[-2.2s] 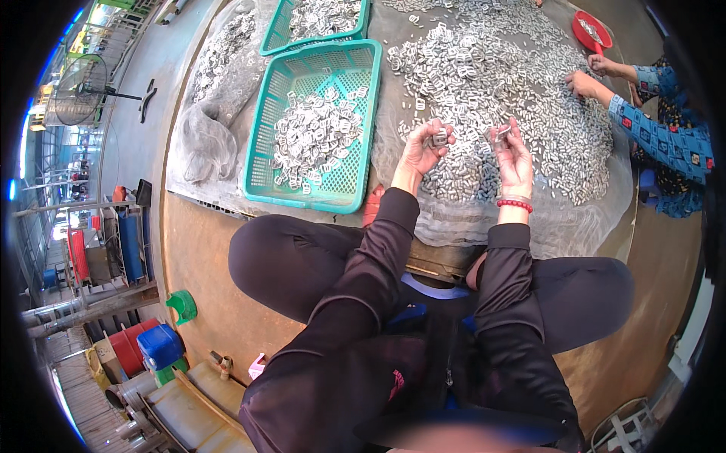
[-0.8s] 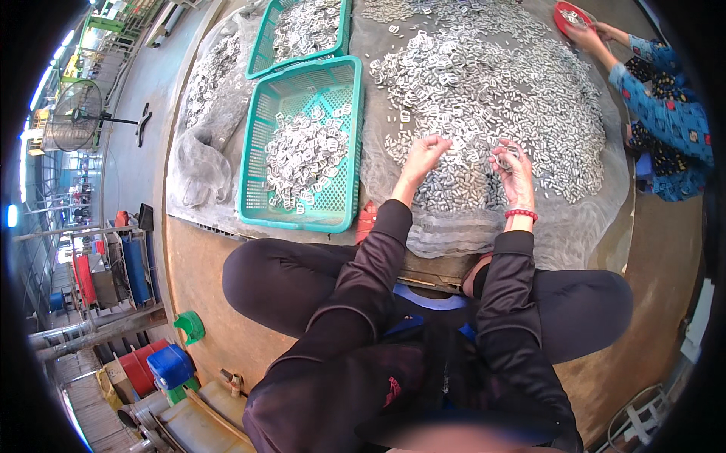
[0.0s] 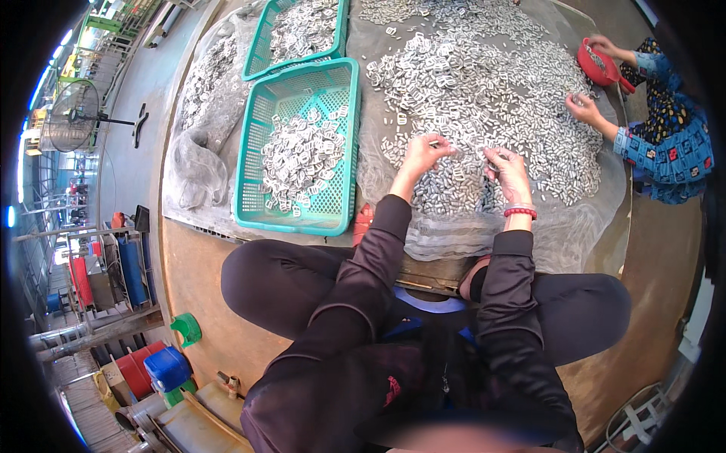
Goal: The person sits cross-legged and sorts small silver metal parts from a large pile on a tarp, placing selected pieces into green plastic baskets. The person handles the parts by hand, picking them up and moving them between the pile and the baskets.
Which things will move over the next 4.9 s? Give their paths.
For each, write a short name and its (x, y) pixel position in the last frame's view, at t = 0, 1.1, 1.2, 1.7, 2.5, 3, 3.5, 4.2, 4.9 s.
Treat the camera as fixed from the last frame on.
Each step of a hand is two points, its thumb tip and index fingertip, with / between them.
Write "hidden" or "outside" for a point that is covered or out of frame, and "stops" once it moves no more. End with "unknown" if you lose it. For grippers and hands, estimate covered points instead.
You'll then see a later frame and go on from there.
handful of silver metal buckles: hidden (444, 144) (444, 141) (441, 144) (418, 142) (357, 133) hidden hidden hidden
handful of silver metal buckles: (495, 166) (475, 147) (474, 150) (472, 163) (486, 145) hidden hidden hidden hidden
left hand: (453, 151)/(448, 150) (458, 139)/(463, 130) (459, 138)/(462, 129) (452, 141)/(455, 136) (406, 125)/(415, 121) (332, 120)/(350, 109) (399, 142)/(390, 123) (377, 149)/(368, 151) (385, 151)/(379, 149)
right hand: (485, 150)/(486, 158) (476, 137)/(474, 127) (473, 139)/(472, 131) (471, 149)/(469, 143) (494, 138)/(494, 127) (473, 127)/(474, 115) (467, 161)/(471, 157) (446, 150)/(451, 130) (483, 133)/(479, 130)

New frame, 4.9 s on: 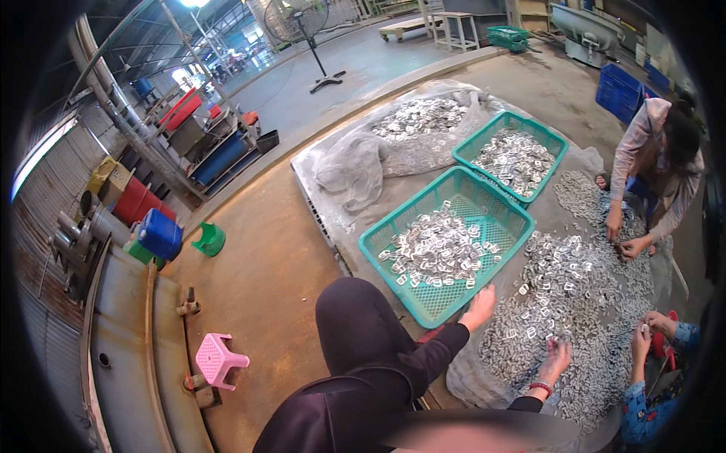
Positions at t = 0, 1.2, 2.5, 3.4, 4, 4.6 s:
handful of silver metal buckles: hidden hidden (520, 311) (522, 313) (524, 326) hidden
left hand: (494, 299)/(490, 294) (513, 327)/(516, 317) (527, 300)/(530, 306) (533, 299)/(535, 306) (524, 306)/(535, 310) (525, 284)/(528, 264)
right hand: (562, 341)/(561, 337) (550, 370)/(567, 352) (569, 355)/(566, 354) (547, 339)/(547, 338) (537, 315)/(548, 303) (549, 339)/(582, 322)

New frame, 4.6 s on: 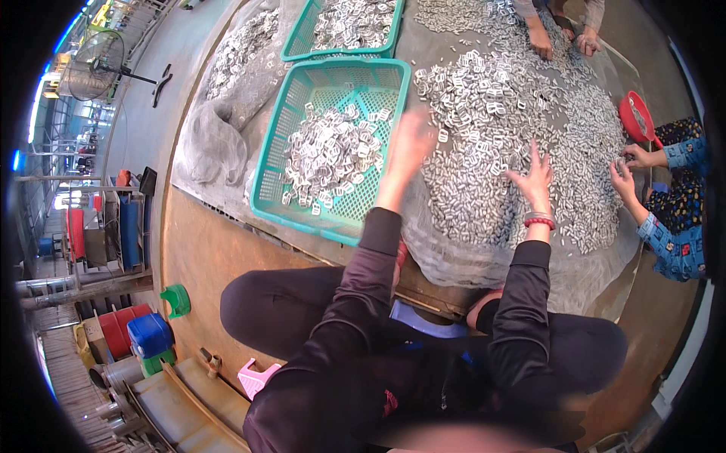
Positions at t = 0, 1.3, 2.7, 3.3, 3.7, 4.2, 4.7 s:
left hand: (436, 135)/(425, 112) (469, 157)/(480, 148) (483, 168)/(482, 166) (478, 170)/(482, 162) (490, 181)/(491, 173) (495, 201)/(488, 184) (475, 162)/(477, 155)
right hand: (506, 173)/(533, 139) (515, 181)/(513, 160) (509, 175)/(512, 157) (501, 175)/(497, 168) (506, 176)/(501, 172) (503, 192)/(497, 178) (489, 178)/(483, 168)

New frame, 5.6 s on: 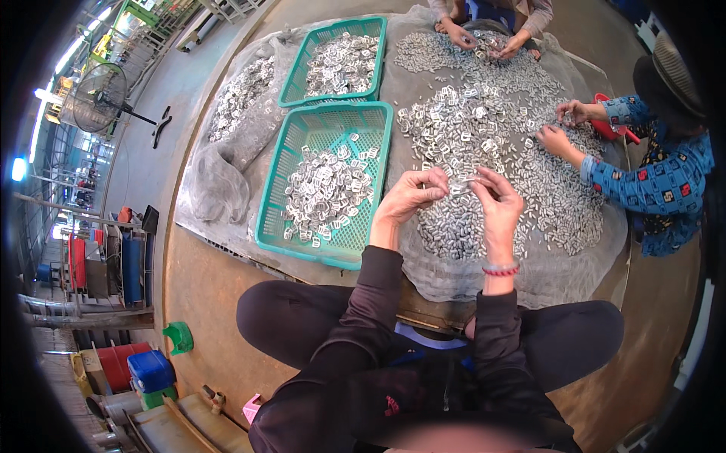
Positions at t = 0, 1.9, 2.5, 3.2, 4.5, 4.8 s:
handful of silver metal buckles: hidden (509, 200) (477, 203) hidden hidden hidden
left hand: (443, 195)/(446, 191) (424, 170)/(426, 170) (445, 169)/(446, 173) (453, 184)/(447, 183) (446, 175)/(442, 165) (458, 188)/(455, 171)
right hand: (472, 184)/(479, 169) (515, 193)/(510, 193) (475, 192)/(476, 193) (485, 202)/(490, 202) (476, 204)/(478, 199) (478, 179)/(494, 171)

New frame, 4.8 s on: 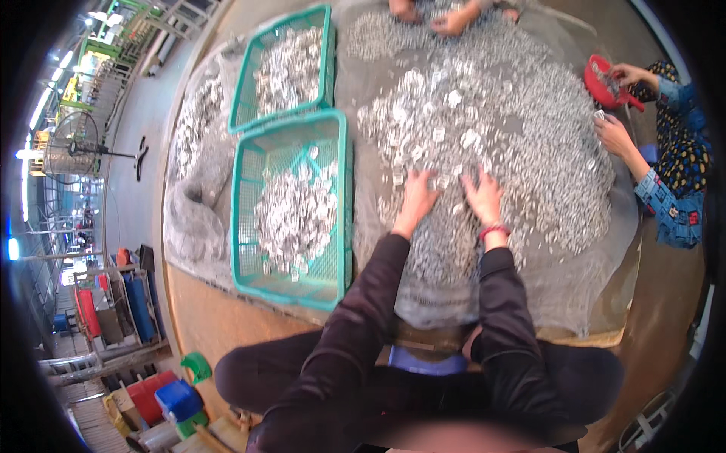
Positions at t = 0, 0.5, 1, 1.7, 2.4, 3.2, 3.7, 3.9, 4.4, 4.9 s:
handful of silver metal buckles: hidden hidden hidden hidden (410, 216) hidden hidden hidden hidden (397, 183)
handful of silver metal buckles: hidden hidden hidden hidden hidden hidden (512, 226) (505, 218) (485, 194) hidden
left hand: (440, 192)/(433, 173) (458, 207)/(454, 187) (439, 206)/(438, 194) (423, 217)/(426, 208) (405, 211)/(417, 202) (429, 213)/(425, 218) (471, 197)/(454, 190) (442, 172)/(439, 186) (406, 182)/(399, 187) (395, 167)/(399, 173)
right hand: (462, 179)/(480, 165) (460, 196)/(460, 184) (473, 207)/(474, 188) (476, 210)/(482, 186) (495, 198)/(495, 189) (452, 217)/(455, 211) (512, 205)/(512, 203) (486, 185)/(490, 182) (493, 172)/(481, 184) (445, 180)/(448, 166)

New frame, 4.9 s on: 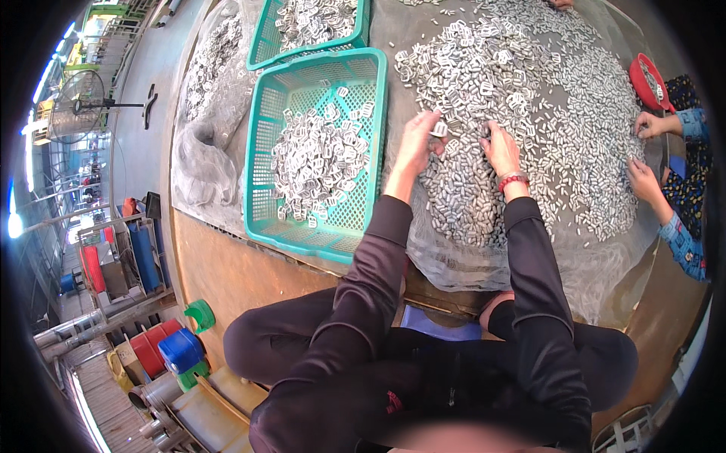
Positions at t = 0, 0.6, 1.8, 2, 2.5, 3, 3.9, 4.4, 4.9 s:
handful of silver metal buckles: (438, 133) hidden hidden (458, 153) hidden hidden (438, 180) (427, 178) (416, 176)
handful of silver metal buckles: hidden hidden hidden hidden hidden hidden (513, 184) (513, 188) (523, 195)
left hand: (437, 116)/(441, 123) (455, 141)/(452, 143) (509, 179)/(500, 168) (465, 140)/(465, 146) (442, 128)/(433, 127) (444, 114)/(434, 114) (431, 169)/(439, 162) (454, 181)/(448, 171) (409, 154)/(422, 160)
right hand: (484, 139)/(488, 124) (526, 154)/(523, 163) (523, 149)/(523, 141) (495, 149)/(500, 139) (520, 151)/(526, 137) (532, 123)/(533, 117) (516, 169)/(509, 155) (513, 179)/(512, 162) (542, 168)/(509, 164)

